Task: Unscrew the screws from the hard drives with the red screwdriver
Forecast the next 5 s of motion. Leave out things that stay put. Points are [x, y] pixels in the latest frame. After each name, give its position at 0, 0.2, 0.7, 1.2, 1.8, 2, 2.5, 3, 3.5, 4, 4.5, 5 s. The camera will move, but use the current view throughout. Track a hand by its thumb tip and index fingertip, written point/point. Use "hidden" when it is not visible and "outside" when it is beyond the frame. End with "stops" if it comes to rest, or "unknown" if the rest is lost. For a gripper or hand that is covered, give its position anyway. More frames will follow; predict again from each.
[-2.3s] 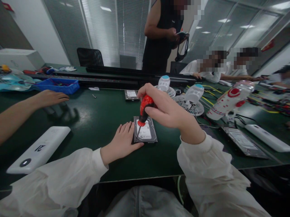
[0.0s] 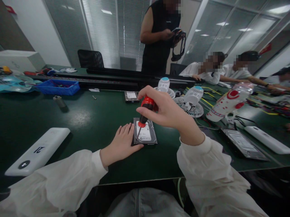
right hand: [139, 110]/[138, 102] [143, 105]/[139, 103] [144, 110]/[137, 104] [138, 109]/[140, 101] [141, 107]/[138, 100] [139, 109]/[138, 102] [135, 110]/[137, 100] [138, 106]/[137, 100] [140, 106]/[137, 100] [145, 109]/[136, 102] [142, 110]/[136, 101] [138, 109]/[137, 98]

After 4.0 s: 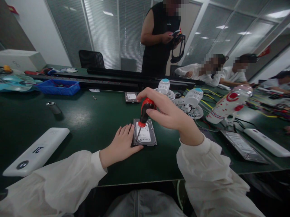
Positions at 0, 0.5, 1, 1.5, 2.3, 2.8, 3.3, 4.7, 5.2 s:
right hand: [145, 110]/[137, 103] [142, 112]/[136, 102] [138, 110]/[138, 100] [139, 108]/[139, 101] [136, 111]/[142, 106] [139, 112]/[139, 103] [142, 113]/[139, 104] [142, 111]/[139, 104] [139, 111]/[141, 104]

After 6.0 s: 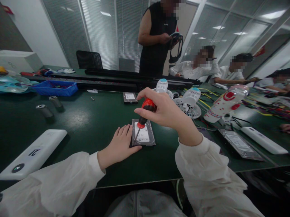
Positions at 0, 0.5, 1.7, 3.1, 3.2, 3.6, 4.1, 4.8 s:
right hand: [135, 111]/[137, 102] [134, 113]/[136, 103] [141, 109]/[135, 102] [141, 114]/[135, 103] [138, 113]/[135, 102] [139, 113]/[136, 102] [139, 114]/[135, 102] [136, 113]/[135, 102]

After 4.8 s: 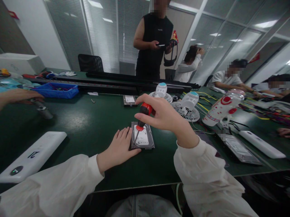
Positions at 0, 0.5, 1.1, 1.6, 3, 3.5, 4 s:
red and black screwdriver: [143, 117] [142, 117] [144, 117] [143, 117] [144, 116] [145, 115] [184, 106]
right hand: [135, 117]/[135, 106] [140, 118]/[135, 106] [136, 116]/[138, 107] [136, 116]/[138, 106] [136, 115]/[139, 106] [138, 113]/[141, 104] [177, 107]/[192, 104]

